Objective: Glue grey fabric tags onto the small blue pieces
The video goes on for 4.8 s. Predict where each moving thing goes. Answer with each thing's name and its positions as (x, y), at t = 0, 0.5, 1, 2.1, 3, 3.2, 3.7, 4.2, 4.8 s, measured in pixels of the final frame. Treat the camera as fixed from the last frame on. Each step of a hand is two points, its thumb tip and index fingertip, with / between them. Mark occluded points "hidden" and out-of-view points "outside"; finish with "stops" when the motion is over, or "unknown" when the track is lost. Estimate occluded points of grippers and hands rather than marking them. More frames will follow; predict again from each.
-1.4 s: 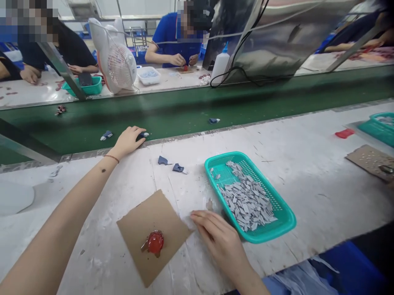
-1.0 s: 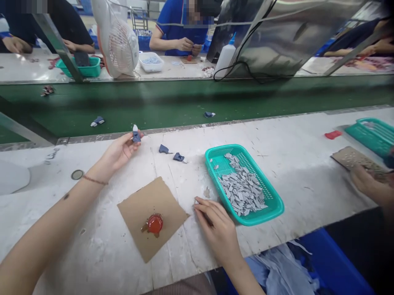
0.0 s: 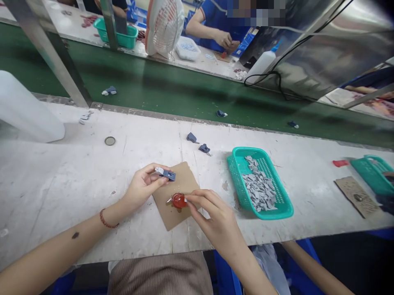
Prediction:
small blue piece: (167, 174) (171, 178) (175, 186) (159, 175) (143, 99) (138, 99) (123, 97) stops
small blue piece: (221, 113) (221, 113) (221, 113) (221, 113) (221, 113) (221, 113) (157, 105) (157, 148) (167, 172)
grey fabric tag: (185, 199) (188, 194) (179, 188) (162, 179) hidden hidden hidden hidden hidden
grey fabric tag: hidden hidden hidden hidden (251, 170) (220, 185) (218, 193) (211, 195) (184, 199)
left hand: (169, 177)/(169, 172) (172, 184)/(173, 178) (175, 192)/(174, 184) (170, 177)/(171, 167) (158, 102)/(155, 96) (166, 105)/(166, 95) (171, 106)/(170, 105) (167, 147)/(167, 143) (169, 175)/(166, 169)
right hand: (193, 201)/(184, 198) (190, 196)/(186, 194) (182, 189)/(178, 185) (198, 184)/(191, 181) (253, 174)/(245, 167) (228, 195)/(221, 184) (222, 197)/(217, 190) (219, 197)/(210, 195) (188, 200)/(181, 202)

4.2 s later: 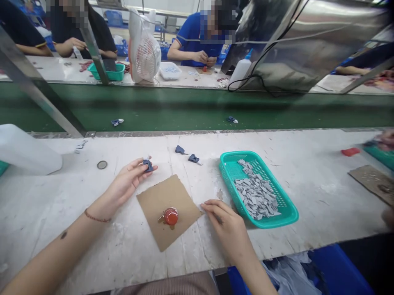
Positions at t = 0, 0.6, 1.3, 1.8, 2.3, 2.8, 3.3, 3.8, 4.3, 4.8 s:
small blue piece: (147, 165) (149, 190) (162, 203) (164, 201) (159, 194) (136, 171) (133, 124) (114, 123) stops
small blue piece: (232, 120) (232, 120) (232, 120) (232, 120) (232, 120) (232, 120) (232, 120) (185, 120) (177, 132) (156, 179)
grey fabric tag: (201, 206) (167, 214) (157, 205) (154, 209) (150, 204) (139, 176) hidden hidden hidden hidden
left hand: (149, 164)/(149, 161) (150, 192)/(148, 186) (155, 210)/(149, 204) (154, 210)/(149, 204) (157, 205)/(159, 190) (147, 174)/(144, 163) (144, 123)/(142, 121) (179, 123)/(182, 120) (170, 133)/(174, 133) (159, 181)/(158, 174)
right hand: (208, 208)/(201, 207) (171, 215)/(165, 217) (159, 207)/(159, 202) (155, 210)/(155, 208) (154, 204)/(151, 203) (240, 172)/(234, 167) (238, 170)/(235, 175) (246, 176)/(231, 176) (240, 174)/(231, 175) (240, 173)/(232, 173)

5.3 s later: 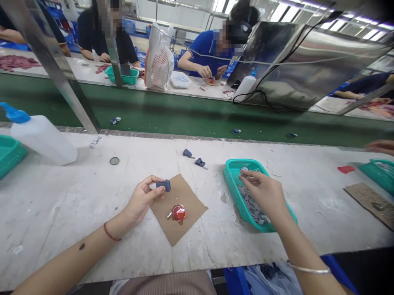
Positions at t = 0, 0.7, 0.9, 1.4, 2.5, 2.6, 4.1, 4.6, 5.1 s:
small blue piece: (163, 186) (161, 191) (160, 192) (161, 195) (163, 213) (163, 213) (178, 224) (170, 199) (142, 145)
grey fabric tag: (243, 171) (181, 210) (178, 207) (187, 200) (173, 213) (173, 213) hidden hidden hidden
left hand: (166, 186)/(162, 182) (165, 185)/(167, 186) (165, 186)/(167, 187) (173, 200)/(178, 196) (176, 215)/(175, 226) (175, 215)/(176, 226) (178, 229)/(192, 219) (173, 202)/(175, 199) (150, 145)/(149, 148)
right hand: (242, 177)/(238, 174) (186, 213)/(179, 212) (183, 212)/(176, 213) (187, 200)/(186, 197) (177, 211)/(171, 216) (177, 211)/(171, 218) (179, 230)/(170, 204) (220, 205)/(211, 194) (245, 184)/(241, 187)

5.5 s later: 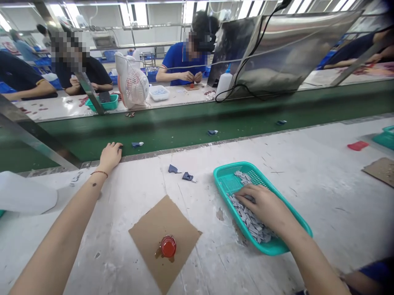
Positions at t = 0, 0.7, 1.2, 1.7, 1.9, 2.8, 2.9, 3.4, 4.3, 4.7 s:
small blue piece: (105, 166) (86, 155) (86, 155) (86, 155) (86, 155) hidden hidden hidden hidden hidden
small blue piece: (137, 144) (136, 153) (129, 219) (115, 235) (114, 240) (103, 254) (104, 256) (89, 262) (107, 241) (107, 193)
grey fabric tag: hidden (234, 192) (177, 231) (176, 232) (173, 236) (154, 235) (150, 235) (144, 237) (137, 232) (118, 194)
left hand: (122, 148)/(124, 145) (135, 155)/(139, 153) (143, 210)/(144, 204) (142, 223)/(144, 217) (142, 225)/(146, 219) (145, 241)/(145, 233) (146, 243)/(145, 235) (143, 241)/(146, 231) (142, 232)/(148, 213) (124, 190)/(122, 181)
right hand: (237, 194)/(235, 198) (237, 192)/(235, 194) (180, 231)/(180, 239) (181, 236)/(173, 232) (177, 236)/(171, 235) (155, 237)/(155, 232) (151, 238)/(152, 233) (145, 239)/(143, 236) (141, 238)/(139, 236) (243, 196)/(236, 192)

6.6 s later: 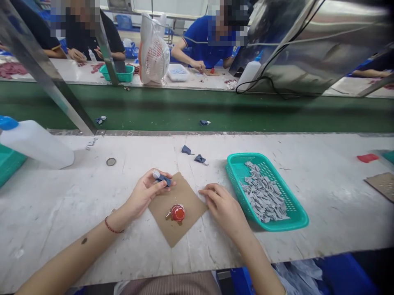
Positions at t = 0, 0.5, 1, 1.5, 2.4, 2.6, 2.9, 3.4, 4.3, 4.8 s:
small blue piece: (163, 178) (159, 185) (159, 188) (159, 189) (159, 199) (159, 198) (162, 197) (156, 179) (124, 137) (111, 120)
small blue piece: (204, 122) (204, 122) (204, 122) (204, 122) (204, 122) (204, 122) (204, 122) (204, 122) (138, 122) (154, 141)
grey fabric tag: hidden (202, 195) (202, 194) (177, 212) (173, 198) (172, 199) (175, 202) (159, 185) hidden hidden
left hand: (168, 180)/(166, 178) (167, 190)/(165, 184) (168, 194)/(167, 186) (167, 192)/(167, 186) (172, 203)/(167, 199) (171, 203)/(166, 200) (172, 203)/(172, 193) (165, 185)/(166, 175) (137, 125)/(138, 122) (152, 139)/(156, 134)
right hand: (210, 196)/(199, 194) (204, 194)/(200, 190) (206, 195)/(201, 193) (182, 213)/(174, 213) (174, 200)/(172, 196) (173, 202)/(170, 199) (174, 202)/(174, 199) (183, 194)/(177, 193) (251, 180)/(245, 181) (228, 203)/(217, 208)

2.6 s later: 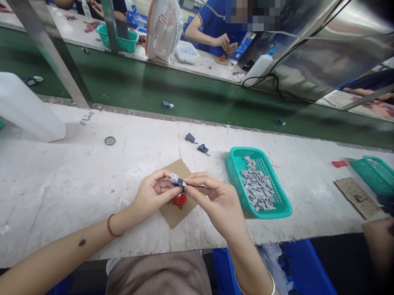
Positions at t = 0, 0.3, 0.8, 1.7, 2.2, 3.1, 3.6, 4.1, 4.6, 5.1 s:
small blue piece: (178, 182) (181, 181) (170, 162) (135, 112) (118, 90) hidden hidden hidden hidden hidden
small blue piece: (167, 105) (167, 105) (167, 105) (145, 99) (169, 121) (178, 167) (170, 168) (167, 170) (175, 185) (177, 185)
grey fabric tag: (184, 184) (186, 187) (168, 169) hidden hidden hidden hidden hidden hidden hidden
grey fabric tag: hidden hidden hidden hidden (221, 193) (208, 194) (183, 195) (183, 194) (187, 184) (183, 190)
left hand: (183, 188)/(176, 184) (184, 188)/(182, 178) (176, 170)/(175, 160) (142, 104)/(143, 100) (160, 120)/(165, 116) (172, 170)/(170, 167) (170, 171)/(169, 166) (173, 172)/(170, 167) (179, 188)/(175, 184) (180, 188)/(180, 179)
right hand: (185, 187)/(183, 184) (187, 187)/(186, 184) (196, 180)/(187, 179) (250, 173)/(244, 173) (233, 192)/(221, 196) (214, 199)/(208, 195) (188, 199)/(179, 196) (188, 196)/(181, 194) (191, 187)/(186, 182) (184, 190)/(183, 184)

